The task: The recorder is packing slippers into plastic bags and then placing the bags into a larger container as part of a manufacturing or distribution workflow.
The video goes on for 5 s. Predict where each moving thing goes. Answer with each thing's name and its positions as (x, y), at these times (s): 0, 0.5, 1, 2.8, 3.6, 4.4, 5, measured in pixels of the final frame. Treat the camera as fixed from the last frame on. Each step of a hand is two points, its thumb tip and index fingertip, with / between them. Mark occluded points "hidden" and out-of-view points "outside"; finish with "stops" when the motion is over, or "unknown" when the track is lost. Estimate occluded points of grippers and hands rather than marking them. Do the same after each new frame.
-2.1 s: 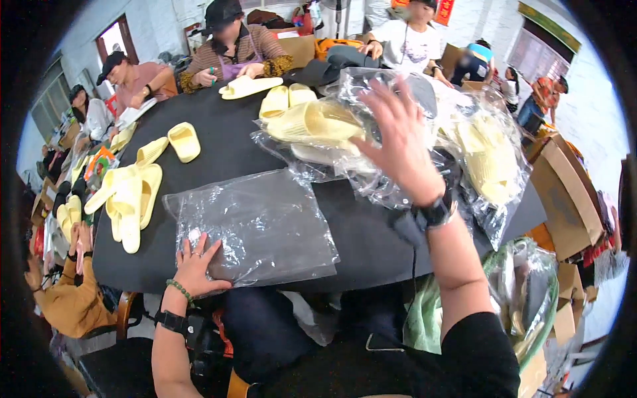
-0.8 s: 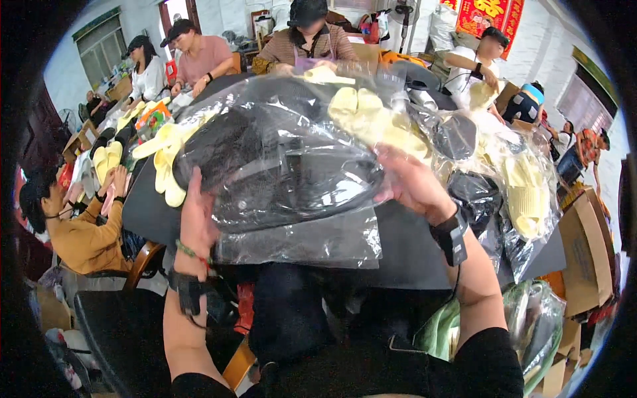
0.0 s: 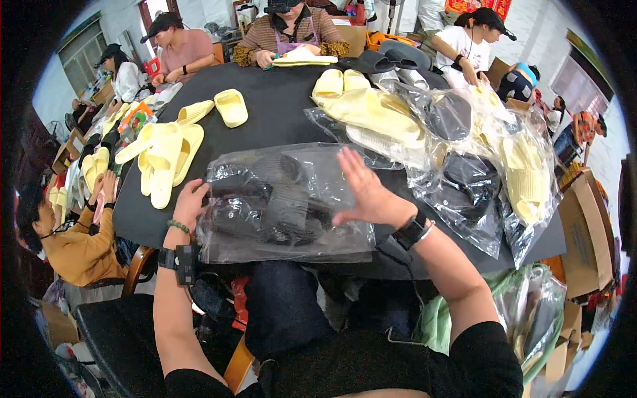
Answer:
pair of black slippers: (271, 202) (273, 211) (287, 201) (181, 115) (213, 122) stops
pair of yellow slippers: (378, 112) (378, 112) (378, 112) (378, 112) (375, 93) (300, 178) (311, 203)
clear plastic bag: (378, 115) (378, 115) (378, 115) (378, 115) (379, 95) (270, 207) (290, 216)
left hand: (205, 184)/(200, 178) (225, 185)/(234, 176) (272, 197)/(260, 180) (225, 137)/(215, 125) (284, 222)/(270, 195) (202, 189)/(254, 163) (215, 210)/(223, 212)

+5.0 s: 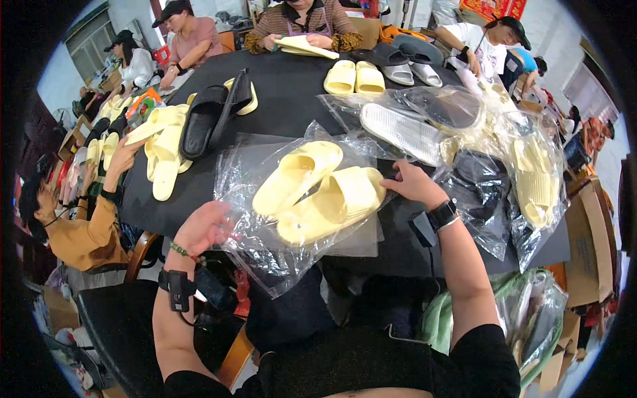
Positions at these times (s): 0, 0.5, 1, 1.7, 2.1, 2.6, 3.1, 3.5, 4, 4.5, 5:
pair of yellow slippers: (318, 194) (301, 189) (310, 196) (312, 196) (329, 201) (305, 195) (307, 195) (271, 197) (163, 161) (290, 210) (191, 167)
clear plastic bag: (297, 207) (284, 184) (296, 195) (291, 195) (304, 198) (287, 193) (293, 194) (291, 192) (290, 195) stops
left hand: (221, 199)/(229, 201) (211, 113)/(203, 110) (226, 181)/(235, 176) (231, 163)/(250, 152) (250, 180)/(258, 145) (239, 190)/(246, 171) (305, 196)/(311, 173) (253, 190)/(244, 185) (148, 154)/(130, 168) (293, 191)/(277, 191) (181, 151)/(166, 160)
right hand: (385, 182)/(398, 169) (362, 215)/(365, 190) (368, 228)/(361, 165) (359, 182)/(363, 177) (367, 175)/(374, 176) (346, 187)/(357, 145) (356, 232)/(352, 166) (354, 233)/(349, 168) (345, 238)/(352, 172) unknown

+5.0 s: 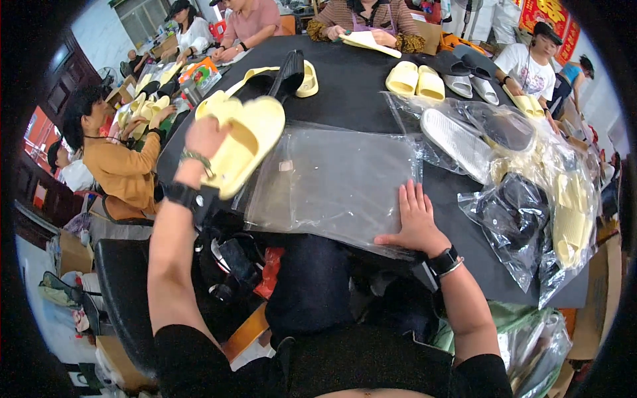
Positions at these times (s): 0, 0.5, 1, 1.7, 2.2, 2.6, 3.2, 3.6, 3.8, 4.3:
pair of yellow slippers: (239, 139) (201, 113) (146, 102) stops
clear plastic bag: (333, 184) (323, 190) (320, 189) (363, 183) (338, 197) (338, 197) (338, 197) (338, 197) (338, 197) hidden
pair of white slippers: (456, 144) (456, 144) (456, 144) (456, 144) (450, 101) (410, 105) (328, 175) (327, 174) (324, 174) (347, 176)
clear plastic bag: (446, 140) (446, 140) (446, 140) (446, 140) (445, 97) (401, 89) (325, 175) (325, 172) (322, 171) (337, 178)
left hand: (228, 123)/(211, 130) (240, 138)/(219, 147) (249, 178)/(246, 180) (327, 237)/(338, 203) (332, 237)/(345, 199) (335, 232)/(344, 197) (335, 219)/(343, 195) (327, 228)/(332, 203) (330, 230)/(335, 203) (266, 193)/(268, 185)

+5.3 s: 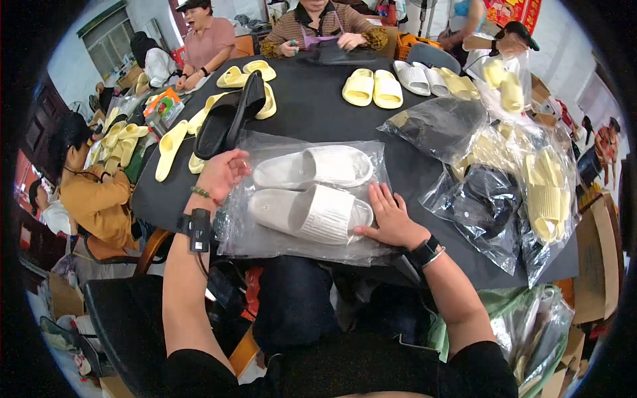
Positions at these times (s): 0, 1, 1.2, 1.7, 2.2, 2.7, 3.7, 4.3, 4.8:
pair of white slippers: (312, 193) (314, 192) (260, 183) (223, 136) (285, 196) (212, 201) (170, 161) stops
clear plastic bag: (304, 197) (309, 199) (310, 199) (304, 199) (310, 204) (304, 203) (307, 201) (309, 196) (318, 188)
left hand: (236, 151)/(246, 158) (303, 188)/(312, 178) (246, 180)/(254, 174) (201, 145)/(203, 140) (284, 188)/(275, 188) (202, 192)/(194, 193) (266, 203)/(256, 171) (277, 245)/(273, 199) (254, 240)/(274, 223)

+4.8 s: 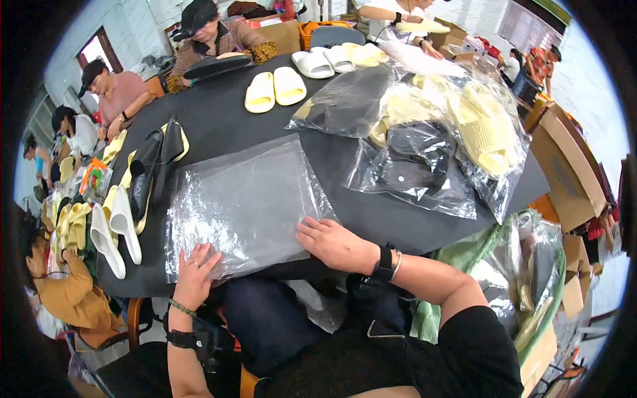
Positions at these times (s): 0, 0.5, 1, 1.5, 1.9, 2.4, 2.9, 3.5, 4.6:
pair of black ribbed slippers: (346, 102) (346, 102) (321, 75) (226, 173) (247, 199) (249, 207) (256, 207) (255, 208) (240, 210)
clear plastic bag: (342, 104) (342, 104) (323, 77) (227, 178) (255, 207) (250, 213) (254, 213) (251, 214) hidden
left hand: (209, 278)/(219, 255) (225, 280)/(232, 252) (224, 289)/(227, 254) (226, 282)/(231, 250) (225, 282)/(232, 251) (196, 260)/(190, 252) (217, 217)/(205, 217) (177, 175)/(201, 197) (212, 211)/(211, 207)
right hand: (315, 250)/(301, 234) (334, 159)/(319, 136) (364, 77)/(361, 71) (303, 173)/(301, 176) (317, 195)/(310, 188) (324, 196)/(324, 137) (328, 235)/(310, 167) (325, 238)/(310, 170) unknown

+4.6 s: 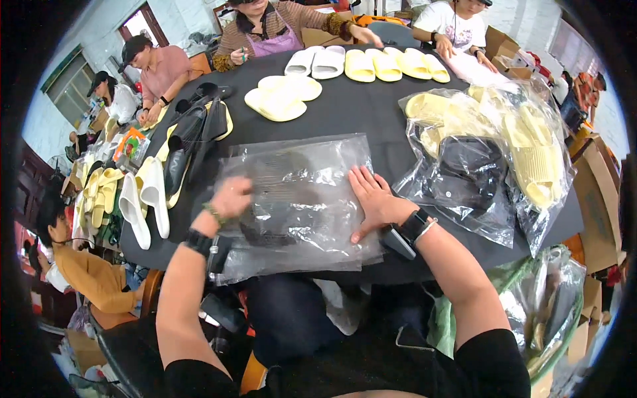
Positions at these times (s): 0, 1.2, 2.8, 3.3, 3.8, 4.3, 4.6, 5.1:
pair of black ribbed slippers: (279, 199) (257, 208) (158, 147) stops
bagged pair of dark slippers: hidden hidden hidden hidden (517, 351) (488, 347) (492, 354) (538, 295)
left hand: (249, 197)/(248, 193) (250, 200)/(242, 198) (276, 231)/(263, 206) (283, 235)/(276, 202) (299, 252)/(299, 223) (302, 255)/(302, 224) (307, 259)/(305, 227) unknown

